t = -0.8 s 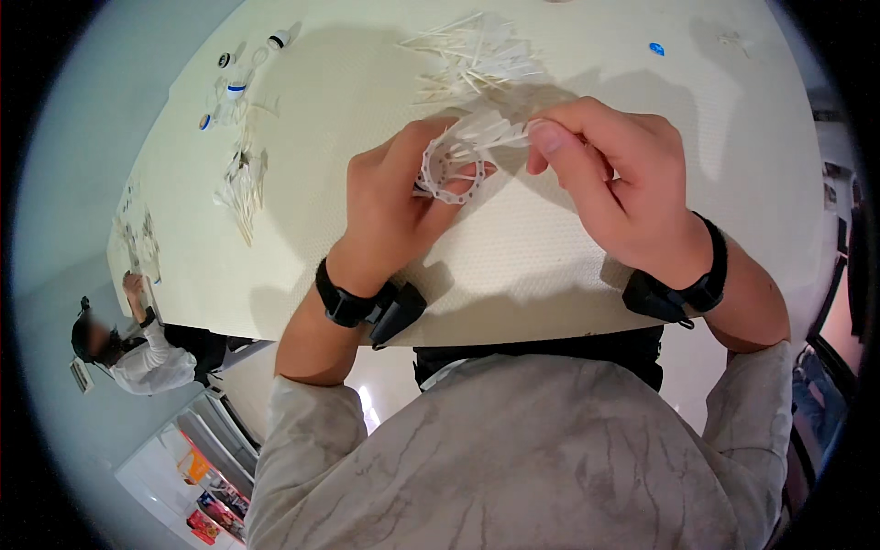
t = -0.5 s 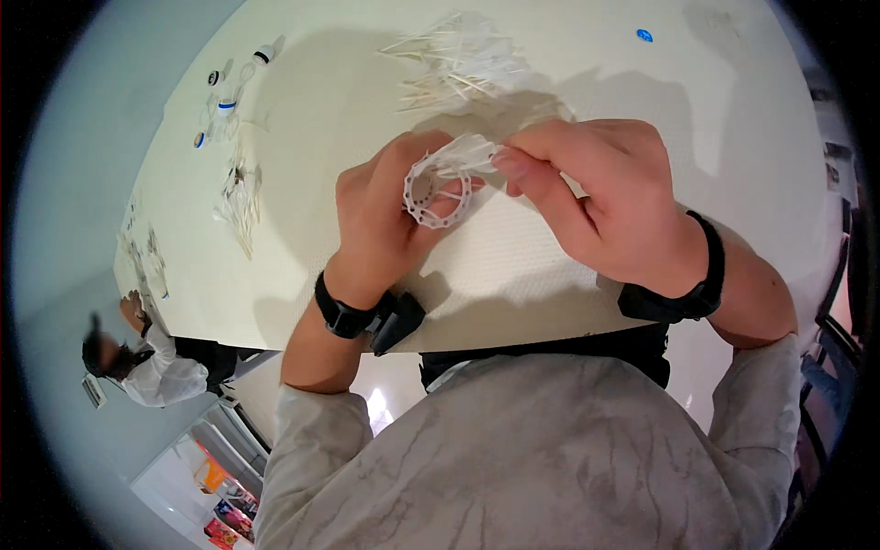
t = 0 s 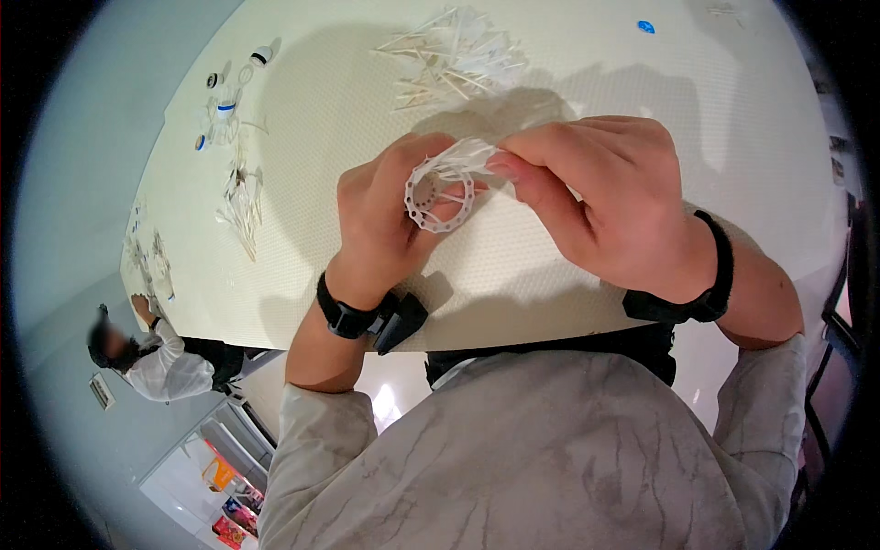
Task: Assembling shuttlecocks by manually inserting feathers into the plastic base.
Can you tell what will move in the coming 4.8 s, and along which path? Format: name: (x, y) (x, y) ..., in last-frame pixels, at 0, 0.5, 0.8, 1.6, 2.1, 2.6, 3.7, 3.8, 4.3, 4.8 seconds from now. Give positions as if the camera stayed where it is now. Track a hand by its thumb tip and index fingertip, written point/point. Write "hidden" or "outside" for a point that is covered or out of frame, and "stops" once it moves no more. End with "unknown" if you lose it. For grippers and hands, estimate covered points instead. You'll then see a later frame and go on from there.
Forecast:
white plastic shuttlecock base with feathers: (439, 194) (443, 195) (442, 194) (449, 207) (455, 220) (371, 147) (298, 149) (306, 159) (340, 178) (334, 171)
white feather: (478, 161) (482, 165) (486, 166) (492, 181) (496, 190) hidden hidden hidden hidden hidden
white feather: hidden hidden hidden hidden hidden hidden (445, 107) (460, 111) (483, 130) (489, 120)
left hand: (470, 185)/(447, 141) (474, 187)/(451, 141) (478, 189)/(453, 141) (485, 202)/(459, 153) (490, 208)/(466, 161) (413, 140)/(395, 127) (380, 136)/(340, 129) (402, 140)/(354, 134) (427, 156)/(401, 146) (422, 155)/(380, 149)
right hand: (513, 163)/(515, 150) (521, 165)/(523, 157) (519, 170)/(519, 163) (527, 179)/(525, 173) (525, 191)/(528, 189) (531, 103)/(514, 93) (493, 115)/(494, 98) (484, 134)/(483, 109) (489, 132)/(485, 121) (494, 143)/(471, 90)

